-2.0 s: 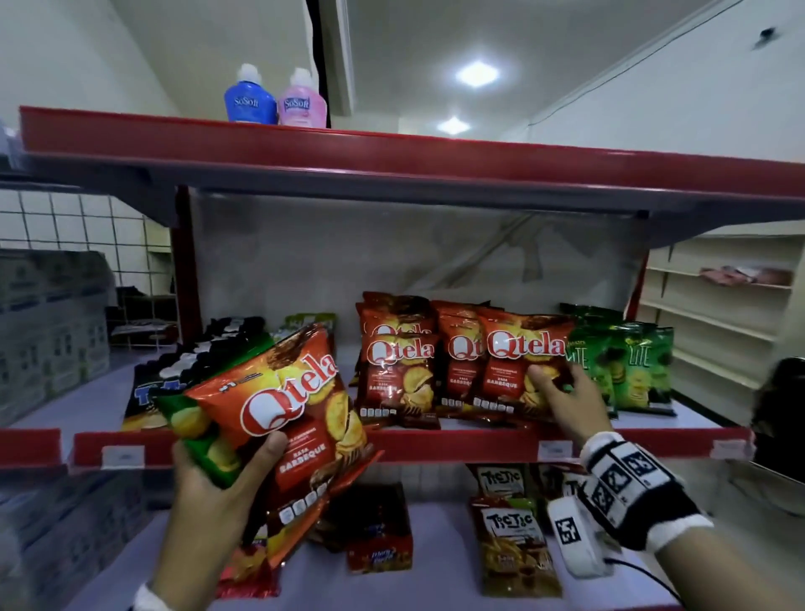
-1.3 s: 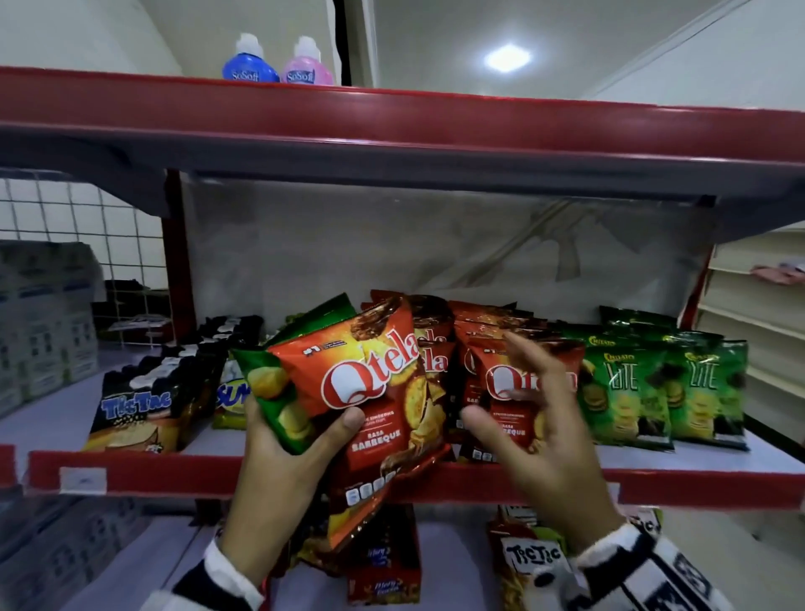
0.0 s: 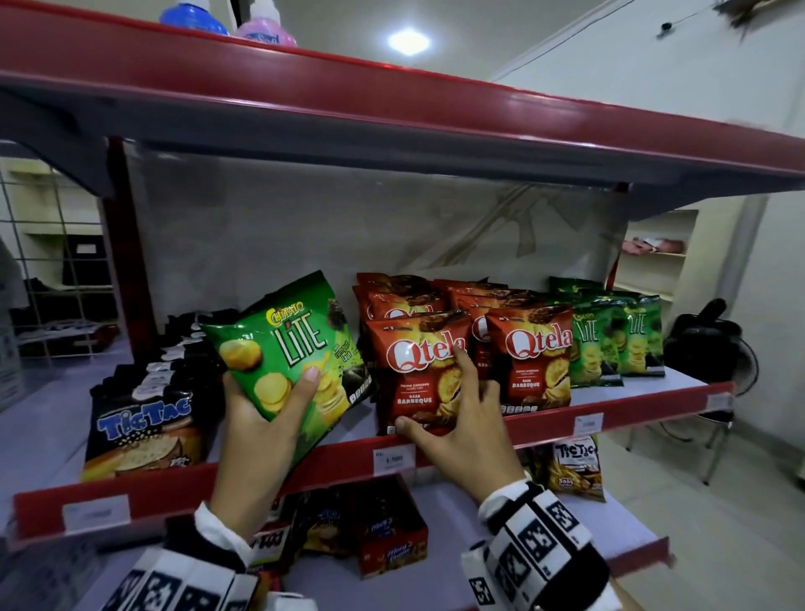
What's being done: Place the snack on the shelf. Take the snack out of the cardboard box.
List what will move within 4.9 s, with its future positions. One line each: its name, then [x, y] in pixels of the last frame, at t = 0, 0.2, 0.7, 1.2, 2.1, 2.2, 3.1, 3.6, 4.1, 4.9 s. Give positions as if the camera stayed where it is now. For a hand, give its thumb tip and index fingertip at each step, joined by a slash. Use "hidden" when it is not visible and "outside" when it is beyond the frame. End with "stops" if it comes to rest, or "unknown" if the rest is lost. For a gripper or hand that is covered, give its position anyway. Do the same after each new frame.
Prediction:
green Chitato Lite chips bag: [296, 362] [317, 353] [529, 342] [634, 344] [632, 344] [632, 344] [632, 344] hidden hidden hidden
left hand: [312, 375]/[274, 336] [331, 373]/[305, 328] [516, 384]/[492, 346] [546, 427]/[544, 417] [532, 434]/[533, 427] [529, 439]/[531, 432] outside outside outside outside
right hand: [399, 421]/[457, 344] [419, 385]/[471, 317] [578, 335]/[586, 266] [647, 342]/[661, 316] [664, 352]/[672, 331] [657, 363]/[664, 344] outside outside outside outside

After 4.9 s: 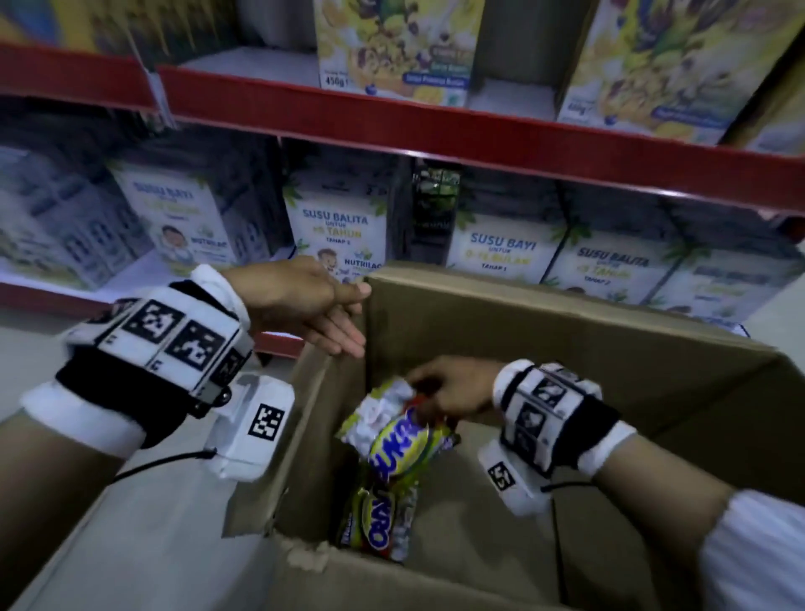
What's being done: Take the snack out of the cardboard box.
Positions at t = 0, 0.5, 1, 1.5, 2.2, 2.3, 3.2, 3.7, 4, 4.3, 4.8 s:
yellow Sukro snack packet: [400, 435] [427, 288] [353, 308] [355, 303] [361, 221] [391, 222] [305, 257] [304, 263] [296, 265] [291, 231] [365, 222]
yellow Sukro snack packet: [377, 520] [377, 520] [377, 520] [376, 507] [569, 356] [569, 344] [366, 309] [354, 309] [359, 300] [381, 262] [513, 216]
yellow Sukro snack packet: hidden [393, 439] [393, 439] [393, 439] [393, 439] [393, 439] [393, 439] [399, 452] [440, 417] [562, 273] [532, 276]
left hand: [376, 277]/[365, 316] [428, 282]/[426, 276] [362, 298]/[361, 292] [362, 291]/[362, 270] [363, 188]/[358, 167] [393, 192]/[386, 159] [350, 274]/[347, 249] [349, 279]/[339, 246] [346, 275]/[343, 252] [359, 237]/[359, 232] [515, 317]/[460, 213]
right hand: [415, 410]/[405, 400] [457, 284]/[447, 274] [404, 442]/[394, 432] [389, 495]/[379, 471] [540, 302]/[526, 269] [532, 298]/[514, 245] [409, 427]/[413, 409] [402, 468]/[393, 442] [441, 391]/[427, 385] [577, 213]/[549, 228] [572, 219]/[579, 236]

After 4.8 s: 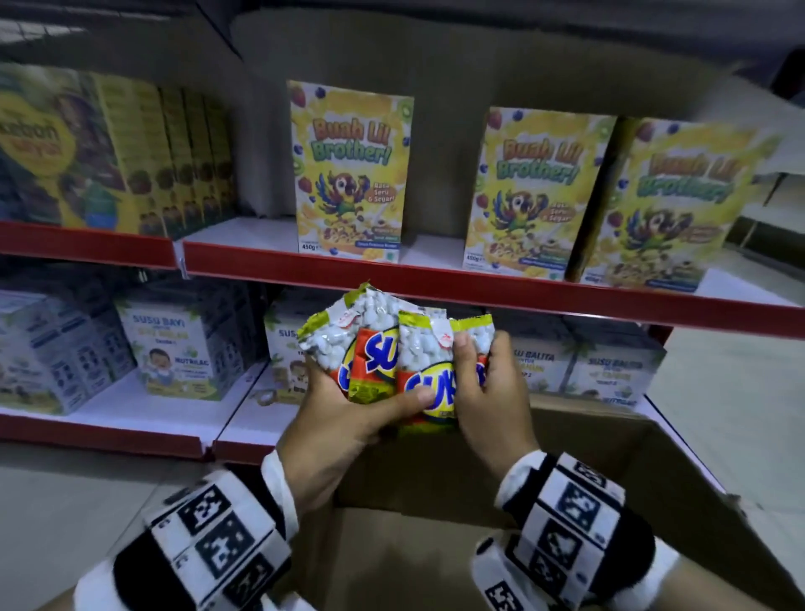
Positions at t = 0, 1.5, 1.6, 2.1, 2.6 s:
yellow Sukro snack packet: [327, 346] [342, 344] [338, 349] [361, 381] [342, 275]
yellow Sukro snack packet: [377, 346] [390, 336] [387, 341] [399, 371] [385, 231]
yellow Sukro snack packet: [440, 372] [445, 357] [442, 370] [449, 401] [443, 319]
left hand: [420, 396]/[389, 334] [393, 337]/[410, 343] [385, 343]/[398, 345] [399, 388]/[401, 380] [387, 265]/[373, 272]
right hand: [456, 335]/[462, 345] [449, 361]/[457, 346] [447, 382]/[454, 364] [451, 403]/[452, 390] [437, 303]/[448, 286]

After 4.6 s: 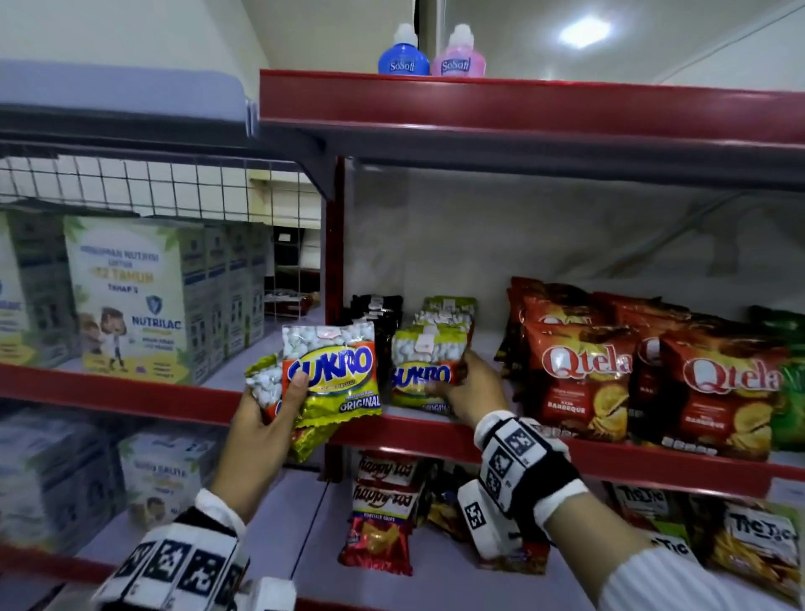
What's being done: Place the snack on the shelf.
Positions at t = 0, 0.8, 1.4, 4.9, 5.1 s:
yellow Sukro snack packet: [265, 388] [379, 346] [416, 355] [455, 363] [455, 363]
yellow Sukro snack packet: [331, 372] [435, 357] [468, 385] [448, 393] [448, 393]
yellow Sukro snack packet: [425, 369] [428, 351] [430, 336] stops
row of black TicTac snack packets: [371, 321] [371, 321] [371, 321] [347, 376] [347, 376]
left hand: [304, 375]/[313, 364] [398, 341]/[400, 339] [425, 370]/[418, 358] [351, 317]/[341, 327] [345, 324]/[329, 340]
right hand: [425, 379]/[446, 360] [441, 360]/[458, 335] [461, 384]/[495, 362] unknown

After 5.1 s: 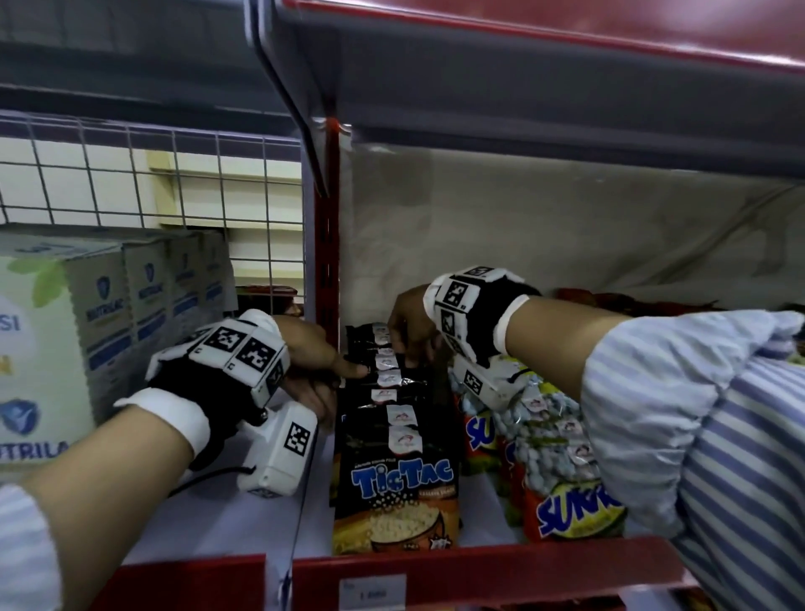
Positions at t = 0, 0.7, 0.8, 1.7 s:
row of black TicTac snack packets: [399, 472] [398, 471] [398, 471] [380, 434]
left hand: [368, 381]/[338, 401] [366, 332]/[339, 332] [387, 370]/[357, 343] [370, 471]/[302, 369]
right hand: [415, 354]/[412, 349] [393, 338]/[390, 317] [393, 335]/[390, 316] [432, 379]/[423, 343]

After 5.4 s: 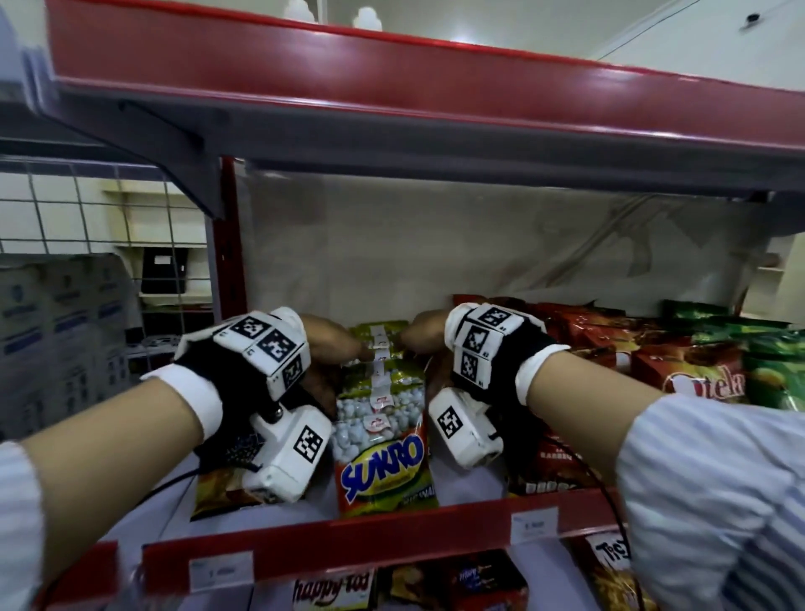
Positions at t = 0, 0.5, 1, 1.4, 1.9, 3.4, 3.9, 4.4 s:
red Qtela chips bag: [692, 384] [692, 384] [692, 384] [692, 384] [692, 384] [692, 384] [713, 410] [717, 410]
red Qtela chips bag: [560, 447] [560, 447] [560, 447] [560, 447] [560, 447] [560, 447] [554, 412] [559, 414]
yellow Sukro snack packet: [381, 460] [381, 460] [397, 468] [401, 476] [399, 438] [376, 445] stops

